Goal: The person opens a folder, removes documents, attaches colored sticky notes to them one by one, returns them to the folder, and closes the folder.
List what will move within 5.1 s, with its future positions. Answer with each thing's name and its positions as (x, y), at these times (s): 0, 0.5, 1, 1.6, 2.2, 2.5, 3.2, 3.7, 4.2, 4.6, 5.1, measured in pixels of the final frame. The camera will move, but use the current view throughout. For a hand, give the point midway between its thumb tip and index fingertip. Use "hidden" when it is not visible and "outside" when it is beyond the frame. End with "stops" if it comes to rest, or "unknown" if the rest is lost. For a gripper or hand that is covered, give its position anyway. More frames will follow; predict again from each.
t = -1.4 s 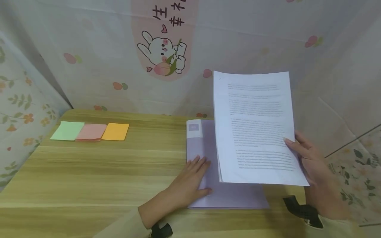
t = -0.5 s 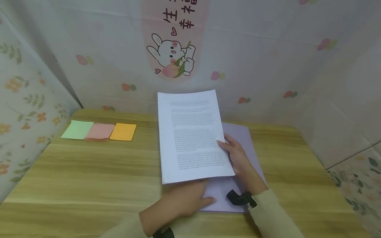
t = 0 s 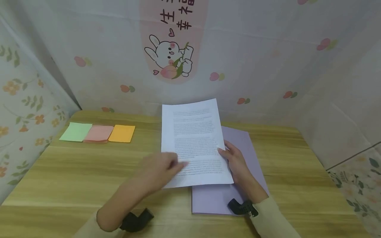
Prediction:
stack of printed white pages: (193, 143) (193, 157) (186, 164) (164, 161) (170, 164) (177, 165) (178, 166) stops
purple folder: (232, 169) (232, 169) (232, 169) (228, 165) (237, 167) (249, 167) (253, 166) stops
left hand: (182, 170) (168, 147) (159, 150) (139, 151) (145, 154) (152, 155) (153, 159) (131, 137) (127, 141) stops
right hand: (221, 145) (219, 154) (217, 156) (200, 168) (211, 170) (226, 171) (228, 170) (209, 166) (181, 164) (165, 154) (156, 151)

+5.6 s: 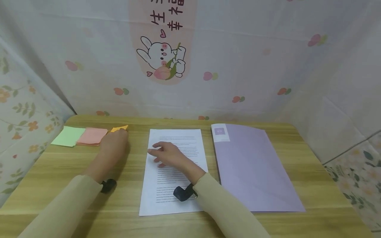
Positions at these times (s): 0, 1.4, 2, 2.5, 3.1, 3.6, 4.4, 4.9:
orange sticky note pad: (120, 129) (175, 131) (178, 131) (176, 137) (175, 139) (191, 136) (194, 139) (194, 139)
single orange sticky note: hidden hidden hidden (172, 135) (164, 130) (156, 132) (165, 151) (165, 153)
left hand: (121, 141) (176, 139) (179, 139) (175, 138) (165, 134) (156, 136) (163, 155) (165, 159)
right hand: (151, 149) (172, 135) (175, 135) (176, 133) (178, 131) (193, 130) (197, 133) (196, 134)

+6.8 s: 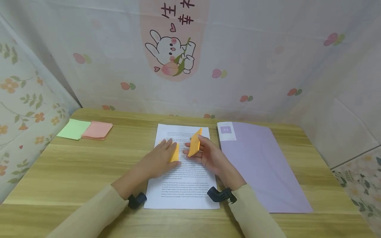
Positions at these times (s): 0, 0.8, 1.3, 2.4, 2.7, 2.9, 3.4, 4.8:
orange sticky note pad: (195, 143) (191, 145) (177, 145) (138, 170) (139, 174) (138, 173) (140, 176) (140, 176)
pink sticky note pad: (98, 130) (98, 130) (98, 130) (98, 130) (98, 130) (98, 130) (103, 131) (109, 128)
left hand: (180, 154) (197, 146) (183, 147) (142, 175) (144, 177) (143, 172) (109, 135) (109, 129)
right hand: (197, 137) (192, 139) (189, 140) (191, 141) (191, 141) (190, 141) (188, 142) (126, 142)

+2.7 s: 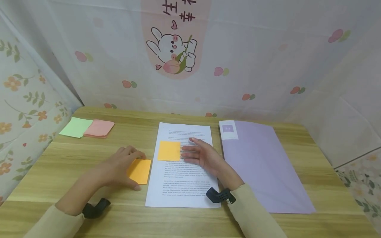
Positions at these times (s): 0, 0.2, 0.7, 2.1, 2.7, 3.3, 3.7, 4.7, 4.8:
pink sticky note pad: (99, 128) (99, 128) (104, 129) (111, 126) (132, 128) (157, 134) (175, 136) (179, 141) (180, 142)
left hand: (145, 175) (144, 170) (111, 134) (110, 127) (136, 130) (162, 136) (174, 135) (180, 135) (180, 135)
right hand: (192, 140) (191, 140) (190, 140) (128, 140) (133, 133) (156, 135) (171, 134) (177, 133) (177, 133)

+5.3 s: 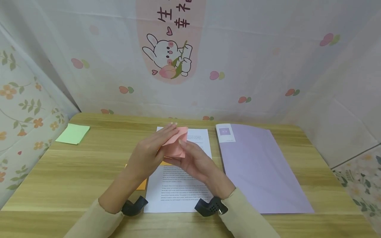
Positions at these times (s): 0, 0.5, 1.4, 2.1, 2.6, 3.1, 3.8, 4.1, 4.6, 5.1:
pink sticky note pad: (175, 147) (174, 147) (172, 147) (154, 157) (121, 171) (121, 178) (130, 197) (127, 205) (125, 212) (126, 213)
single pink sticky note: (177, 134) (174, 135) (172, 131) (147, 122) (139, 122) (147, 125) (145, 130) (145, 130) (154, 135) (164, 138)
left hand: (177, 138) (175, 138) (171, 135) (148, 124) (138, 124) (146, 128) (143, 134) (143, 134) (153, 138) (162, 142)
right hand: (172, 139) (172, 140) (173, 144) (156, 155) (124, 169) (127, 172) (136, 189) (135, 198) (135, 206) (162, 172)

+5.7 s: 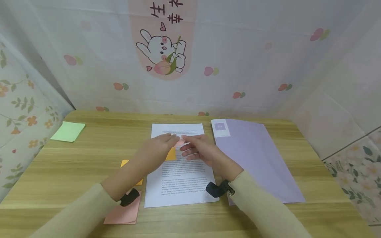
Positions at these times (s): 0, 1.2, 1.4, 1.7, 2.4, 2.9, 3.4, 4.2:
single pink sticky note: (180, 141) (188, 149) (188, 149) (187, 149) (187, 148) (185, 148) (181, 152) (185, 149)
left hand: (175, 144) (182, 143) (182, 143) (180, 143) (180, 142) (180, 142) (182, 152) (186, 156)
right hand: (183, 141) (196, 140) (195, 141) (194, 142) (193, 140) (194, 141) (181, 147) (191, 151)

